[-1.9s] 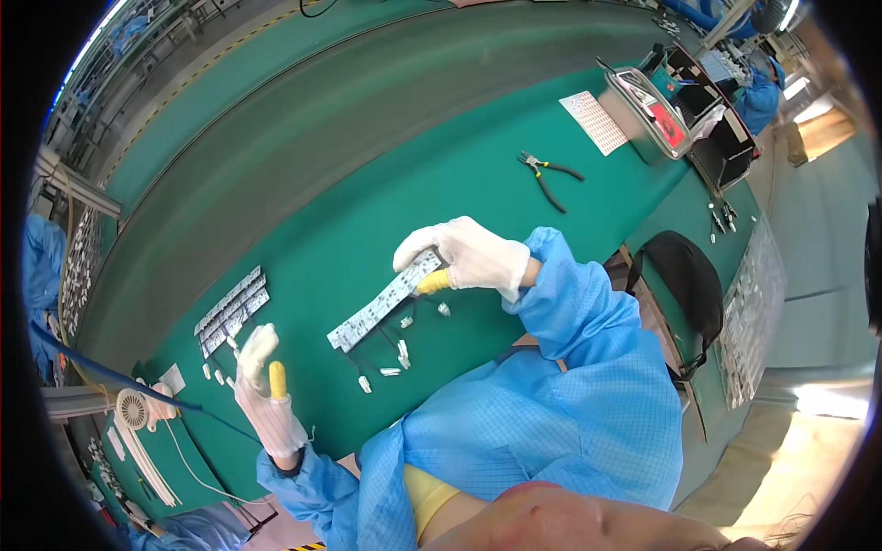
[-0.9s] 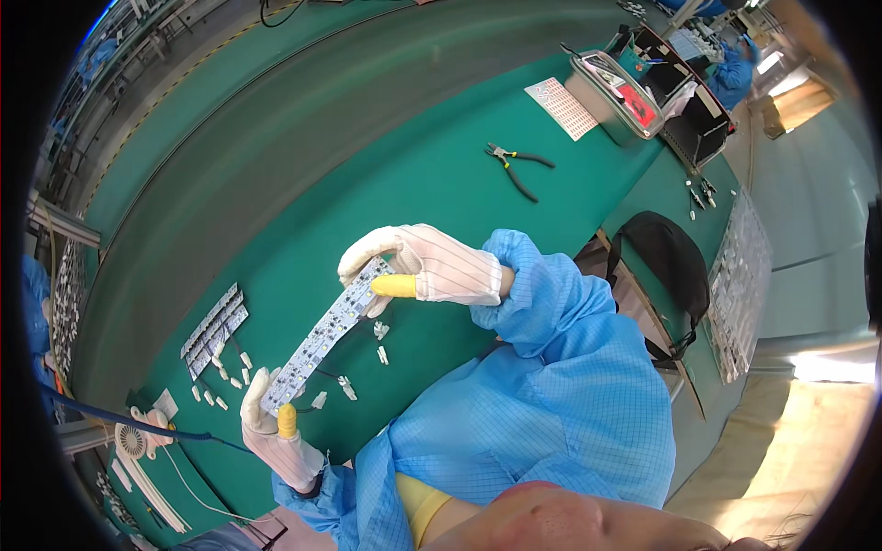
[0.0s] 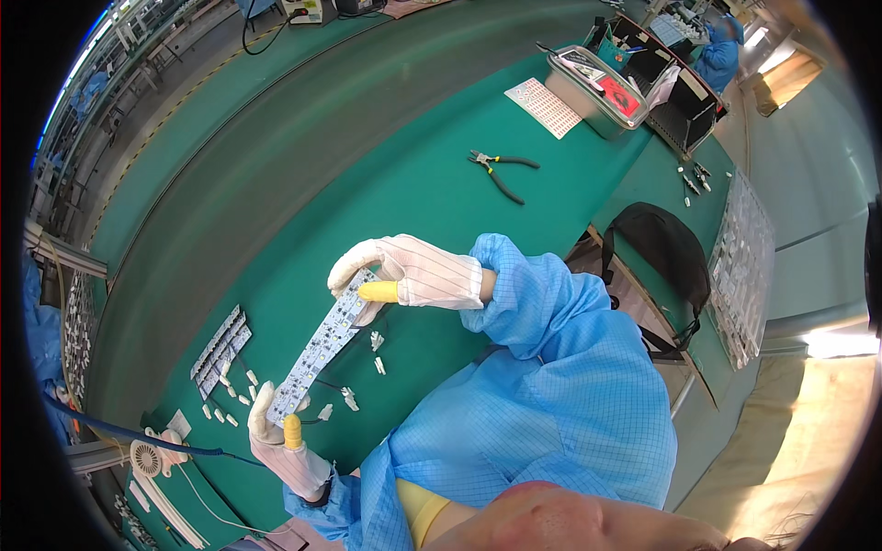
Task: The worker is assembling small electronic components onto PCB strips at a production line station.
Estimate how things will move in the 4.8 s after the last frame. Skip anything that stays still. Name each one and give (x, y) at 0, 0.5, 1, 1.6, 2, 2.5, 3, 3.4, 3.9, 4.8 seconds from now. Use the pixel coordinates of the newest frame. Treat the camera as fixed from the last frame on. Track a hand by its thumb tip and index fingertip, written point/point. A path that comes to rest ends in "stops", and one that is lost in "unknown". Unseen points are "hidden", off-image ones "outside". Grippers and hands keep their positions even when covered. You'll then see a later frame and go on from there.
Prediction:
right hand: (359, 300)/(343, 288) (358, 295)/(343, 286) (359, 293)/(344, 284) (360, 293)/(341, 284) (360, 296)/(340, 286) (355, 300)/(338, 289) (349, 302)/(333, 293) (351, 300)/(335, 288) (352, 298)/(331, 281) (373, 270)/(361, 250)

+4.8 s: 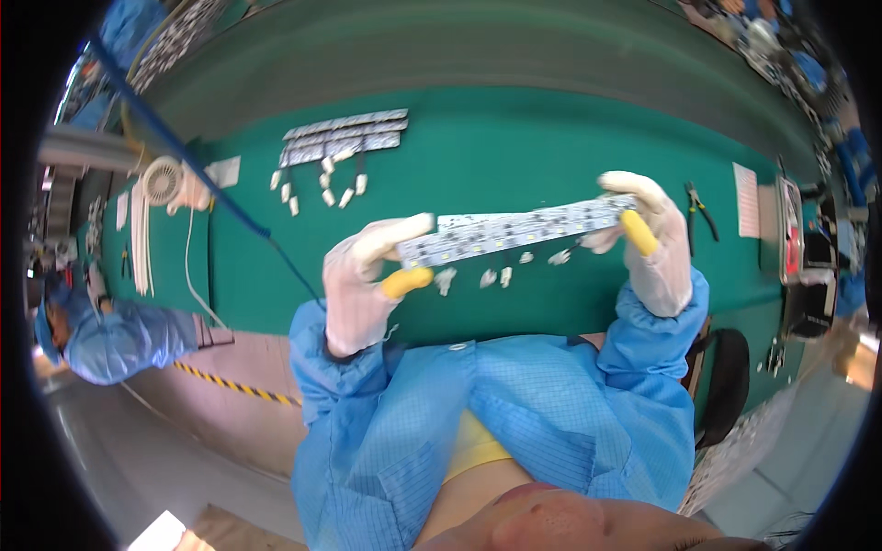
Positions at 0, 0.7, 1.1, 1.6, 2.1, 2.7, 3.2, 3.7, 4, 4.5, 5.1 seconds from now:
white LED circuit strip with wired connectors: (518, 230) (531, 232) (533, 236) (523, 237) (502, 234) (483, 239) (485, 236) (484, 228) (482, 224) stops
left hand: (434, 274)/(419, 220) (455, 292)/(442, 221) (453, 291)/(440, 226) (439, 285)/(422, 221) (409, 266)/(393, 210) (381, 267)/(365, 211) (362, 249)/(343, 196) (368, 239)/(343, 194) (384, 259)/(355, 205) (400, 256)/(377, 198) (376, 247)/(364, 188)
right hand: (635, 213)/(605, 177) (646, 200)/(624, 176) (652, 210)/(628, 181) (650, 214)/(626, 184) (636, 225)/(611, 193) (626, 234)/(591, 196) (601, 243)/(575, 199) (610, 245)/(580, 197) (632, 228)/(592, 179) (621, 217)/(589, 171) (618, 226)/(594, 180)

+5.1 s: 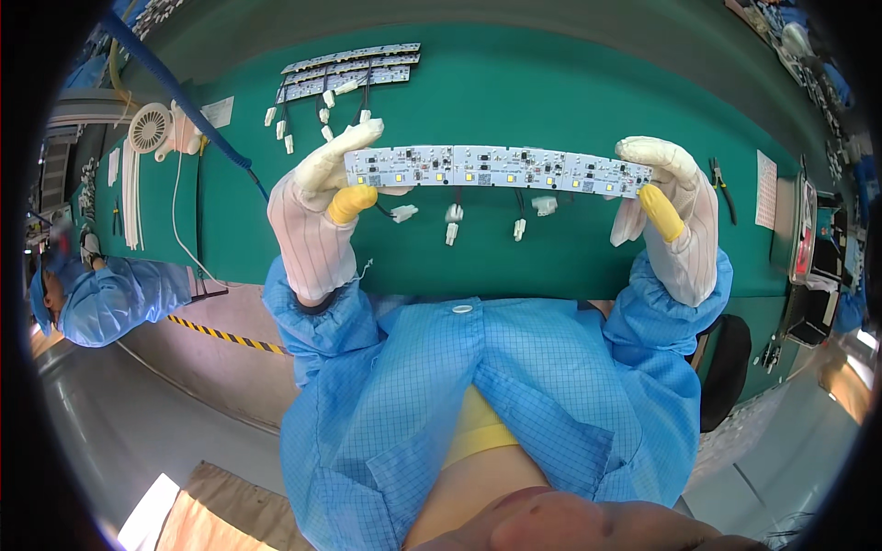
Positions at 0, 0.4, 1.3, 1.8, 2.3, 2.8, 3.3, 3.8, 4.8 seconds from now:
white LED circuit strip with wired connectors: (500, 167) (506, 172) (480, 175) (486, 164) (502, 152) (501, 169) (503, 140) stops
left hand: (376, 189)/(366, 124) (400, 219)/(381, 146) (364, 146)/(356, 113) (362, 163)/(343, 116) (395, 204)/(401, 150) (364, 157)/(374, 135) (367, 143)/(391, 116) (379, 148)/(427, 135) (398, 133)/(422, 116)
right hand: (655, 191)/(627, 138) (661, 181)/(620, 130) (645, 231)/(599, 169) (662, 196)/(611, 144) (639, 139)/(606, 116) (660, 192)/(608, 180) (647, 145)/(611, 143) (621, 150)/(593, 158) (598, 156)/(587, 128)

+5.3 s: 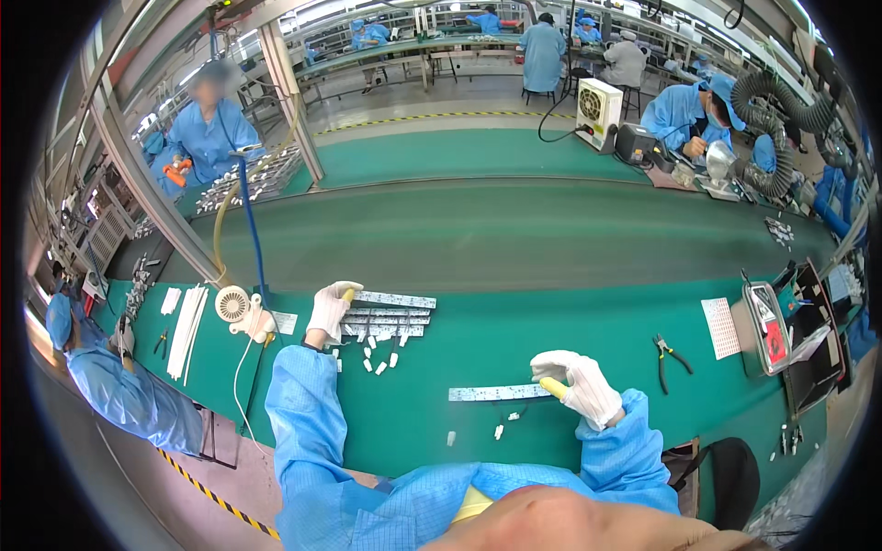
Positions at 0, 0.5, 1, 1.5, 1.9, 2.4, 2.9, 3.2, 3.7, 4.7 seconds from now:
white LED circuit strip with wired connectors: (499, 393) (506, 408) (497, 381) (497, 381) (496, 381) (494, 402) (515, 418) (516, 421) (516, 421) (499, 384)
black and yellow cutting pliers: (667, 358) (667, 358) (667, 358) (667, 358) (662, 352) (656, 343) (525, 395) (512, 410) (510, 413) hidden
left hand: (353, 293)/(355, 284) (418, 376)/(421, 349) (438, 398)/(435, 367) (449, 410)/(440, 372) (445, 409)/(437, 376) (450, 399)/(448, 381) (490, 434)/(487, 406) (489, 441)/(486, 408) (489, 439)/(485, 407) (449, 417)/(443, 381)
right hand: (537, 385)/(537, 361) (547, 410)/(537, 395) (574, 362)/(559, 351) (587, 358)/(570, 343) (595, 356)/(570, 348) (641, 371)/(663, 333) (536, 412)/(535, 388) (512, 436)/(514, 402) (512, 434)/(511, 405) (582, 358)/(571, 341)

